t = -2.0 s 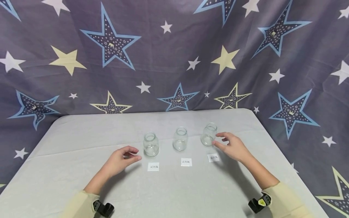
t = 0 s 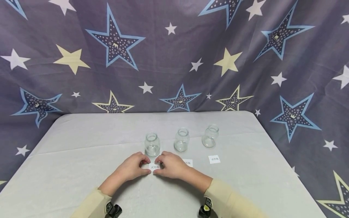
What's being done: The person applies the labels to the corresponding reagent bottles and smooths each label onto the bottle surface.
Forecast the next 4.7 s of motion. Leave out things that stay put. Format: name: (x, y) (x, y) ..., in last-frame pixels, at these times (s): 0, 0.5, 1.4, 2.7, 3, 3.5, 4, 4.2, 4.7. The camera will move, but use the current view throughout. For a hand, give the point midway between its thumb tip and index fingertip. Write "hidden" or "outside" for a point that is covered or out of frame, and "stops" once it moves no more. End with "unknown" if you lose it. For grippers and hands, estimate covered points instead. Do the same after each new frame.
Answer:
white printed label: (154, 167) (155, 166) (158, 166) (157, 165) (157, 166) (157, 165) (159, 164) stops
left hand: (146, 167) (147, 167) (148, 170) (152, 168) stops
right hand: (152, 167) (152, 167) (155, 166) (154, 166) (154, 167) (155, 166) (159, 163) stops

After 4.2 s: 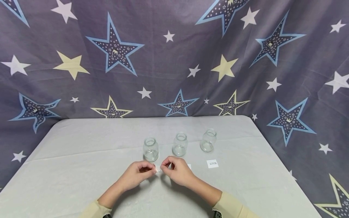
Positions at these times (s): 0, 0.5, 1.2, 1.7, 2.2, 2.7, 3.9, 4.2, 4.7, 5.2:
white printed label: (158, 168) (159, 167) (161, 166) (162, 164) (164, 163) (167, 162) (167, 163) (167, 163) (163, 163) (162, 163)
left hand: (153, 171) (152, 172) (152, 173) (151, 173) (150, 173) (149, 174) (144, 176) (146, 172) (152, 165) (156, 163)
right hand: (159, 167) (160, 166) (163, 165) (165, 163) (166, 162) (170, 160) (170, 161) (169, 161) (165, 161) (163, 163)

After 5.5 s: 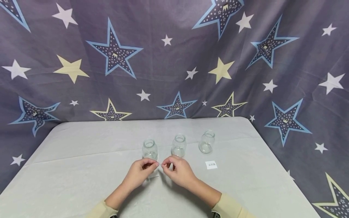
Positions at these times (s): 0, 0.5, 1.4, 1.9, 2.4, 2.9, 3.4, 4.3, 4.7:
white printed label: (160, 164) (160, 164) (161, 161) (160, 162) (159, 163) (156, 161) (152, 160) stops
left hand: (155, 164) (154, 164) (154, 164) (152, 164) (152, 164) (149, 164) (145, 162) (143, 160) (143, 160)
right hand: (160, 166) (158, 167) (158, 168) (161, 166) (162, 161) (159, 161) (155, 160) (153, 157) (153, 158)

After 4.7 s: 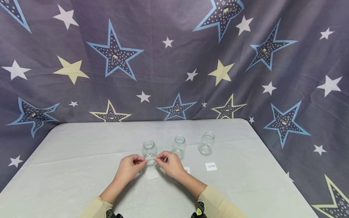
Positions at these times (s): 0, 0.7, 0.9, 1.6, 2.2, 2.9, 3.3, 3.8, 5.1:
left hand: (143, 161) (143, 161) (143, 161) (142, 152) (142, 152) (142, 155) (142, 155) (142, 153) (152, 167)
right hand: (153, 159) (153, 158) (153, 158) (151, 152) (152, 151) (151, 154) (152, 153) (153, 153) (165, 161)

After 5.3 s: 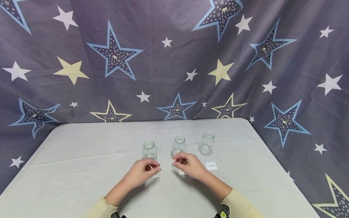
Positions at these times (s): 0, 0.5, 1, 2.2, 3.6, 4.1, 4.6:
white printed label: (182, 172) (182, 172) (185, 171) (185, 167) (182, 164) (181, 161) (182, 160)
left hand: (157, 167) (170, 170) (176, 170) (176, 169) (177, 165) stops
right hand: (170, 161) (179, 164) (182, 169) (181, 168) (178, 165) (179, 162) (181, 160)

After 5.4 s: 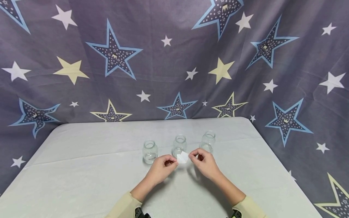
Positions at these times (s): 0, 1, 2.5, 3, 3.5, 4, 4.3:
white label backing paper: (182, 159) (183, 160) (184, 169) stops
left hand: (174, 163) (175, 164) (177, 174) (176, 172) (176, 164) (178, 161) (179, 159)
right hand: (186, 156) (193, 152) (192, 153) (192, 154) (190, 154) (187, 157) (185, 158)

